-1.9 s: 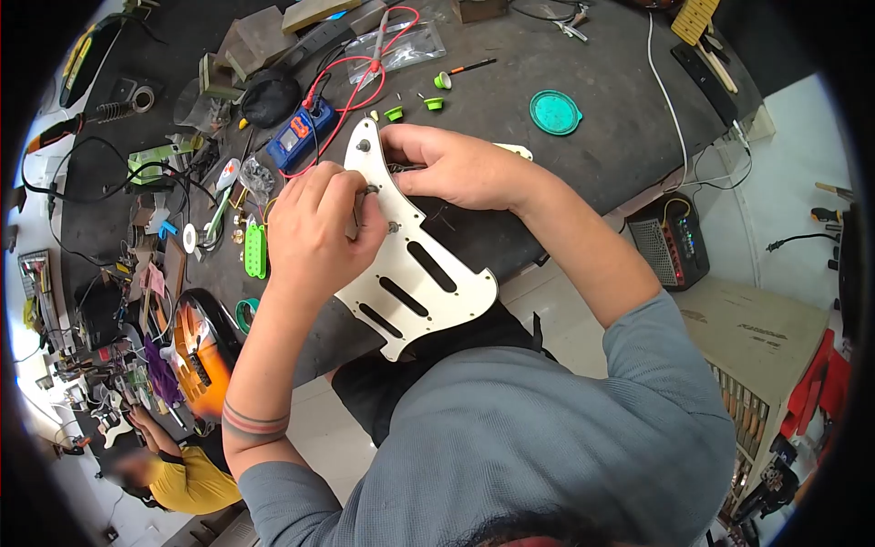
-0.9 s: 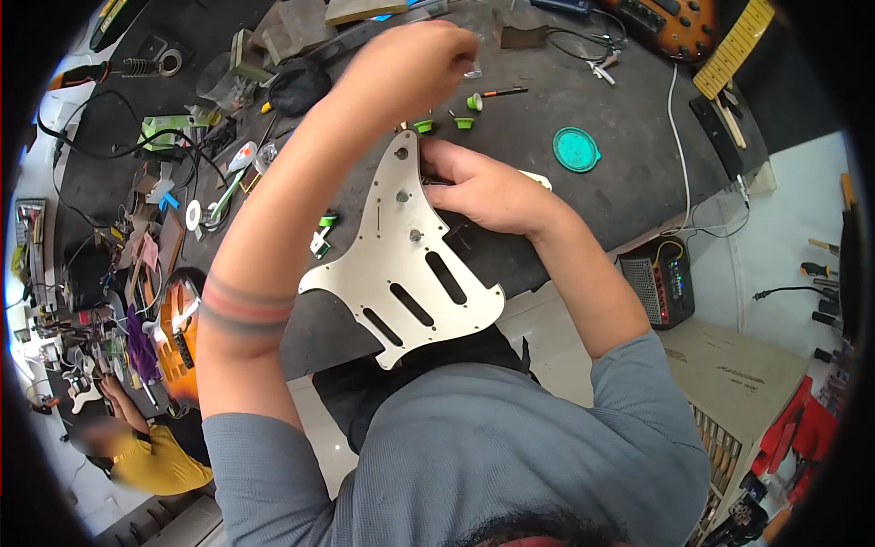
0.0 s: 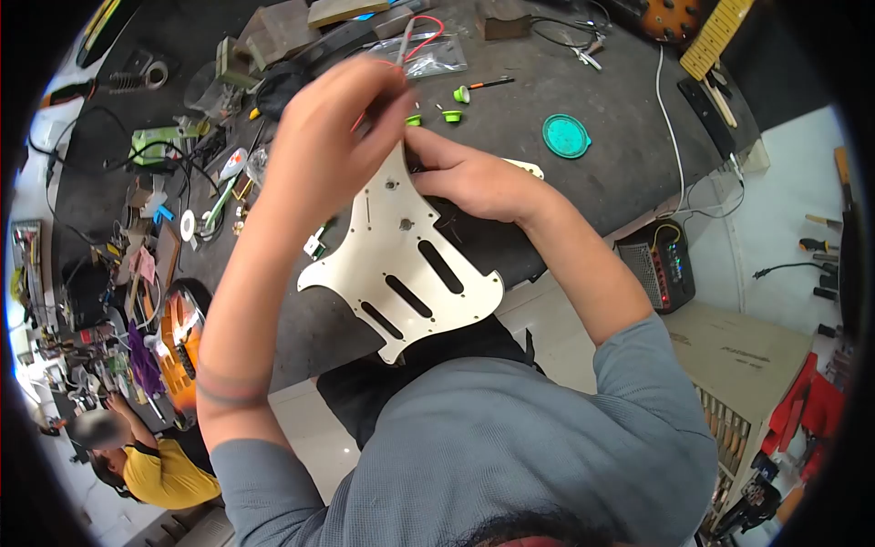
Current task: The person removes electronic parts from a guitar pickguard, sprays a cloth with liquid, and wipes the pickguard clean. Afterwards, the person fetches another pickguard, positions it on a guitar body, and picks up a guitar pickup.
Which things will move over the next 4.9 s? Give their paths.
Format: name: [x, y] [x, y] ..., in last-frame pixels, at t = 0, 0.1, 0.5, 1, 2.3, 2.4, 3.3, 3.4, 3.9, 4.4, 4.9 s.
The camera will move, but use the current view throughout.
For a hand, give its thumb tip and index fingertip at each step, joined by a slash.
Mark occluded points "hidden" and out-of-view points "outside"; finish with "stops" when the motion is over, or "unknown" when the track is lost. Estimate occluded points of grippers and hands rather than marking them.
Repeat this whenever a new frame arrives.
white guitar pickguard: [396, 256] [397, 255] [398, 258] [402, 262] [396, 275] [398, 274] stops
left hand: [401, 99]/[398, 91] [443, 64]/[436, 51] [441, 69]/[454, 51] [379, 167]/[385, 147] [379, 161]/[372, 152] [377, 158]/[368, 150] [380, 172]/[378, 158] [376, 174]/[373, 160] [380, 162]/[369, 157] stops
right hand: [408, 184]/[379, 152] [412, 181]/[379, 148] [406, 171]/[376, 133] [401, 149]/[374, 147] [400, 145]/[372, 142] [399, 146]/[371, 141] [418, 138]/[396, 122] [414, 138]/[390, 122] [409, 139]/[386, 123] [405, 140]/[379, 132] [404, 140]/[378, 135]

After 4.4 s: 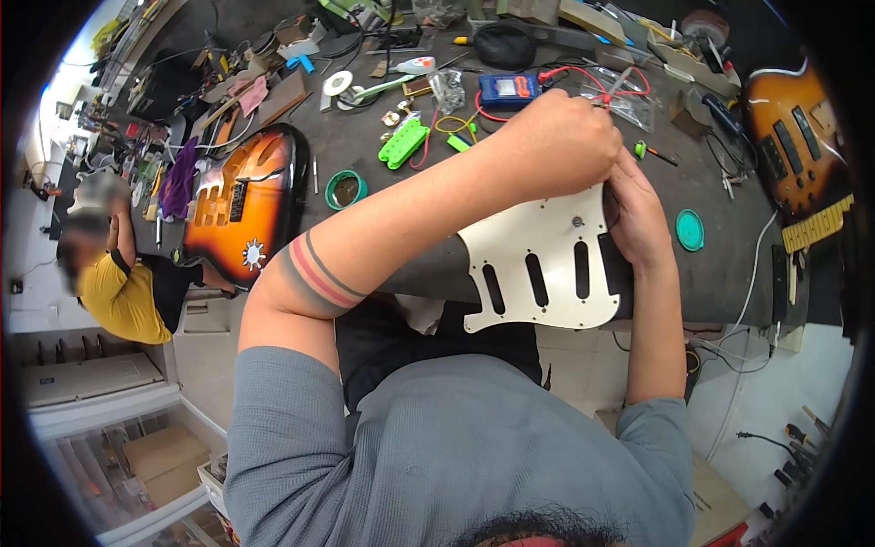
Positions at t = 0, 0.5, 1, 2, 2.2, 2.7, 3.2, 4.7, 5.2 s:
white guitar pickguard: [539, 243] [545, 245] [545, 244] [544, 246] [543, 244] [547, 240] [561, 241] [566, 242] [559, 239]
left hand: [589, 158]/[581, 146] [593, 158]/[589, 147] [590, 159]/[587, 153] [601, 162]/[609, 151] [591, 163]/[609, 153] [596, 162]/[614, 155] [671, 146]/[673, 150] [585, 180]/[590, 173] [590, 177]/[593, 167]
right hand: [611, 156]/[590, 134] [612, 155]/[589, 136] [613, 155]/[592, 133] [613, 160]/[595, 137] [611, 160]/[593, 140] [609, 161]/[589, 143] [617, 160]/[591, 137] [648, 218]/[651, 203] [595, 212]/[575, 199]

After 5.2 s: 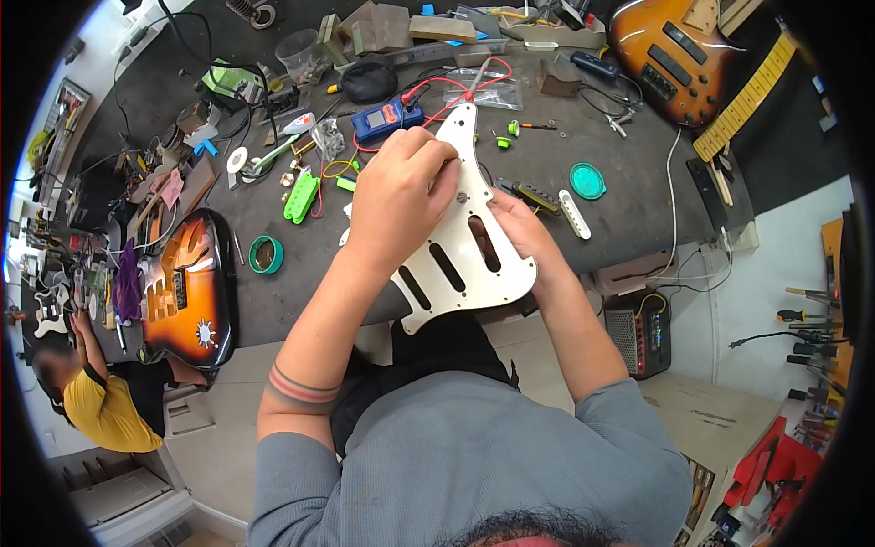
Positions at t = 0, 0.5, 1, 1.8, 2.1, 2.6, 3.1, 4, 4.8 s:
white guitar pickguard: [446, 232] [457, 239] [447, 243] [446, 250] [443, 248] [442, 251] [443, 250] [446, 247] [448, 242]
left hand: [449, 168]/[447, 158] [460, 218]/[478, 201] [459, 218]/[470, 206] [464, 221]/[474, 199] [462, 222]/[462, 210] [461, 216]/[453, 209] [457, 213]/[448, 208] [461, 214]/[457, 206] [460, 205]/[460, 198]

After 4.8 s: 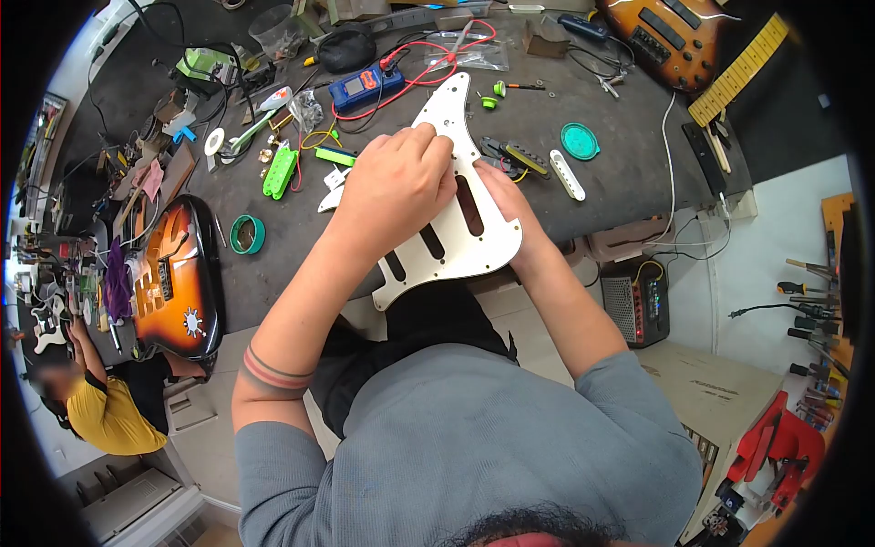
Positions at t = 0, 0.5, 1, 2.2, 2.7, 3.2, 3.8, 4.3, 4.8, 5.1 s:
white guitar pickguard: [429, 206] [434, 196] [351, 209] [329, 247] [337, 347] [333, 386] [288, 370] [287, 364] [300, 361] [298, 358]
wired potentiometer assembly: [488, 156] [465, 143] [444, 131] hidden [446, 109] stops
left hand: [440, 166]/[440, 159] [417, 146]/[409, 140] [345, 151]/[334, 141] [294, 205]/[294, 198] [320, 318]/[317, 312] [333, 363]/[319, 367] [256, 368]/[250, 360] [256, 370]/[244, 361] [268, 372]/[252, 359] [276, 381]/[252, 347]
right hand: [466, 167]/[442, 168] [473, 158]/[446, 157] [437, 127]/[437, 126] [421, 161]/[401, 152] [327, 325]/[328, 312] [339, 369]/[342, 366] [477, 95]/[472, 75] [382, 215]/[361, 200] [344, 318]/[338, 311] [331, 321]/[324, 319]

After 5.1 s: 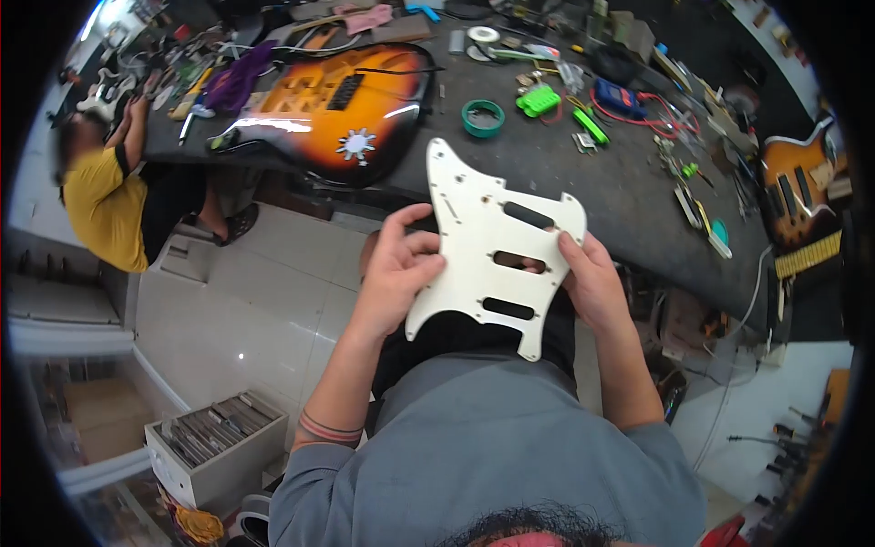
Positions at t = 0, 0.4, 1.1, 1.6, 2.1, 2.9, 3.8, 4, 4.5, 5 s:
white guitar pickguard: [489, 249] [483, 240] [502, 233] [507, 220] [512, 219] [517, 212] [537, 228] [547, 229] [545, 243] [538, 247]
left hand: [442, 257]/[428, 210] [442, 247]/[422, 202] [485, 264]/[463, 214] [493, 257]/[465, 207] [497, 259]/[471, 208] [501, 243]/[475, 195] [513, 241]/[495, 194] [513, 267]/[506, 199] [501, 276]/[506, 216] [485, 275]/[494, 227]
right hand: [562, 234]/[540, 231] [550, 252]/[539, 234] [568, 246]/[572, 234] [572, 238]/[573, 230] [683, 190]/[687, 195] [649, 163]/[650, 163] [725, 160]/[719, 144] [668, 201]/[657, 180] [580, 277]/[600, 218] [693, 204]/[701, 195]

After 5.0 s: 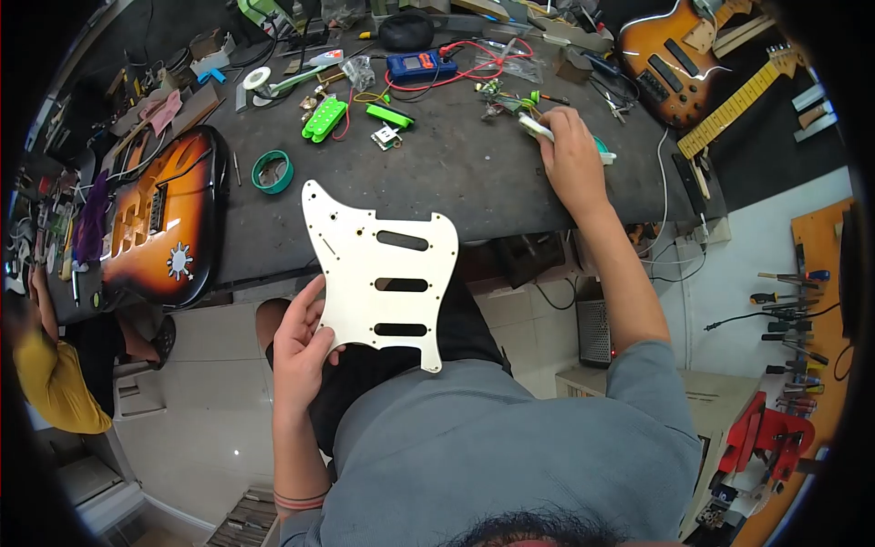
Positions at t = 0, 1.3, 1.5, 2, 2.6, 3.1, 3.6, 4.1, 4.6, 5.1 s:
white guitar pickguard: [372, 276] [345, 255] [346, 254] [378, 274] [380, 241] [381, 242] [382, 243] [385, 236] [382, 231] [385, 214]
white single-coil pickup: [539, 129] [557, 114] stops
left hand: [329, 331]/[321, 279] [265, 316]/[283, 290] [275, 302]/[296, 291] [299, 262]/[316, 262] [333, 309]/[325, 273] [332, 299]/[326, 266] [332, 300]/[326, 267] [331, 291]/[326, 261] [327, 289]/[322, 259] [183, 313]/[185, 312]
right hand: [541, 138]/[545, 125] [565, 79]/[567, 77] [537, 62]/[538, 59] [492, 184]/[480, 170] [440, 222]/[432, 182] [455, 198]/[457, 190] [443, 191]/[449, 191] [450, 242]/[446, 205] [439, 252]/[427, 201] [478, 197]/[465, 181]

